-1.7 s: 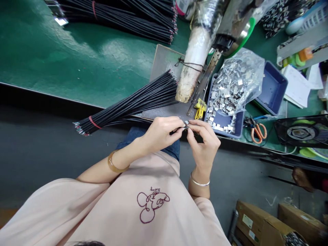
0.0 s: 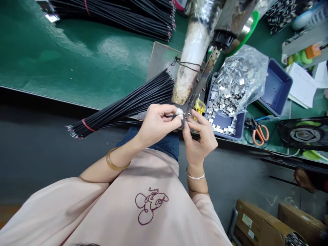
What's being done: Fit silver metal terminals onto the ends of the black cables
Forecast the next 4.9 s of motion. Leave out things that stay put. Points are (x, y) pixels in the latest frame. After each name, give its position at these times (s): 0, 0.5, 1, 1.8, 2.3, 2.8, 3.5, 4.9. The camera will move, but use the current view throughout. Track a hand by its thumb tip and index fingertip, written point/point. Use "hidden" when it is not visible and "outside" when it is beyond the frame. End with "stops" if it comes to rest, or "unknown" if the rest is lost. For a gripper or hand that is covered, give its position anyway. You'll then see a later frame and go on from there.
silver metal terminal: (186, 118) (185, 120) (188, 121) (187, 118) (189, 127) (187, 129) (186, 122) (185, 121)
left hand: (181, 118)/(182, 121) (180, 122)/(179, 127) (180, 125)/(179, 129) (181, 122)/(181, 126) (181, 131)/(180, 134) (181, 131)/(181, 137) (180, 128)/(182, 130) (178, 121)/(177, 128)
right hand: (186, 125)/(185, 124) (185, 126)/(185, 129) (202, 131)/(205, 128) (186, 126)/(185, 126) (187, 131)/(187, 131) (197, 130)/(198, 129) (189, 127)/(189, 126) (184, 130)/(184, 133)

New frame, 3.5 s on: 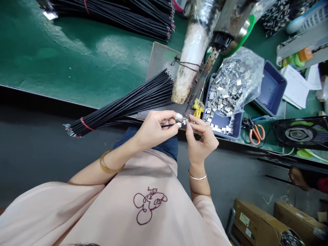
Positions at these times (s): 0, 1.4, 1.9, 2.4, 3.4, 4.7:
silver metal terminal: (186, 121) (184, 120) (186, 118) (185, 136) hidden hidden
silver metal terminal: hidden hidden hidden hidden (223, 119) (186, 124)
thin solder wire: (201, 98) (202, 98) (202, 96) (230, 123) hidden hidden
left hand: (180, 127)/(181, 129) (177, 121)/(176, 127) (178, 120)/(177, 125) (176, 135)/(178, 140) (178, 133)/(180, 134) (183, 131)/(181, 133)
right hand: (188, 126)/(188, 125) (183, 129)/(183, 132) (185, 126)/(185, 129) (248, 145)/(265, 142) (223, 118)/(225, 122) (191, 129)/(191, 130)

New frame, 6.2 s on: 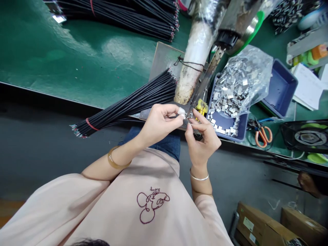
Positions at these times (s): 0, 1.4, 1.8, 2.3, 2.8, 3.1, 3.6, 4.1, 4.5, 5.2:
silver metal terminal: (188, 116) (187, 129) (190, 124) (186, 128) (183, 130) (183, 129) (188, 127) (188, 121) (188, 117) (188, 117)
left hand: (183, 118)/(184, 121) (178, 133)/(180, 135) (181, 128)/(180, 133) (179, 130)/(177, 134) (176, 134)/(179, 122) (178, 133)/(179, 129) (181, 131)/(179, 133) (184, 124)/(182, 130) (184, 119)/(185, 123) (185, 121)/(184, 125)
right hand: (189, 126)/(188, 128) (192, 127)/(193, 128) (204, 132)/(204, 129) (185, 130)/(184, 124) (182, 133)/(180, 127) (182, 132)/(182, 133) (203, 129)/(203, 130) (190, 129)/(190, 129) (189, 125)/(188, 127) (189, 126)/(188, 126)

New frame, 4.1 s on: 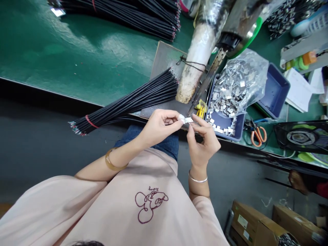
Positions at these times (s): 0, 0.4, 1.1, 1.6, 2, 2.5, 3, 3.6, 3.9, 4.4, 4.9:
bundle of black cables with red band: (130, 102) (130, 102) (130, 102) (130, 102) (130, 102) (133, 101) (129, 96) stops
single black cable: hidden hidden hidden hidden hidden hidden hidden (131, 99) (129, 103) (130, 108) (130, 109)
silver metal terminal: (189, 120) (189, 116) (189, 116) (189, 117) (184, 142) hidden hidden hidden hidden hidden hidden
silver metal terminal: hidden hidden hidden hidden hidden hidden hidden (215, 119) (223, 119) (187, 122) (186, 123)
thin solder wire: hidden (206, 97) hidden hidden hidden (220, 85) (220, 83) (219, 84) (222, 86) hidden hidden
left hand: (185, 122)/(183, 128) (186, 118)/(186, 122) (186, 119)/(185, 124) (185, 120)/(184, 124) (181, 143)/(182, 144) (143, 102)/(131, 88) (147, 84)/(136, 89) (174, 107)/(173, 108) (174, 118)/(175, 121) (181, 126)/(179, 130) (180, 127)/(182, 129)
right hand: (191, 128)/(191, 128) (190, 124)/(189, 126) (190, 125)/(189, 125) (189, 127)/(189, 131) (216, 130)/(219, 131) (220, 122)/(222, 125) (213, 117)/(212, 120) (217, 115)/(218, 119) (224, 117)/(226, 123) (190, 127)/(189, 127) (188, 128)/(186, 128)

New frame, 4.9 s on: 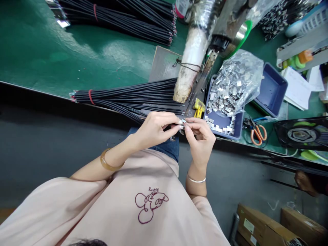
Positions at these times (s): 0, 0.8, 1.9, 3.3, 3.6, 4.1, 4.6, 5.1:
left hand: (179, 126)/(180, 128) (181, 124)/(180, 127) (180, 122)/(180, 127) (181, 125)/(180, 128) (181, 121)/(179, 127) (178, 118)/(178, 123) (180, 120)/(180, 126) (179, 125)/(177, 130)

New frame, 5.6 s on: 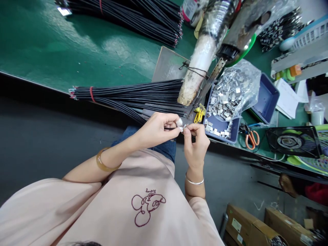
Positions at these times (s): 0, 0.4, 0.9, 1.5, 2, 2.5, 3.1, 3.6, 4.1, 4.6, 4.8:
silver metal terminal: (186, 126) (188, 122) (189, 118) (189, 125) (189, 124) (190, 119) (182, 145) (180, 139) (180, 139) hidden hidden
silver metal terminal: hidden hidden hidden hidden hidden hidden hidden (209, 124) (224, 126) (187, 123) (186, 124)
left hand: (180, 130)/(179, 133) (183, 125)/(179, 129) (183, 119)/(179, 123) (184, 126)/(181, 130) (182, 126)/(180, 131) (185, 120)/(181, 126) (177, 140)/(180, 143) (177, 113)/(177, 116) (177, 120)/(179, 122) (182, 125)/(181, 128) (182, 126)/(182, 129)
right hand: (187, 128)/(186, 130) (201, 132)/(205, 129) (189, 125)/(189, 124) (188, 130)/(189, 129) (190, 128)/(191, 128) (189, 125)/(189, 126) (253, 150)/(268, 148) (209, 123)/(212, 126) (224, 126)/(227, 133) (188, 128)/(186, 127) (187, 127)/(186, 127)

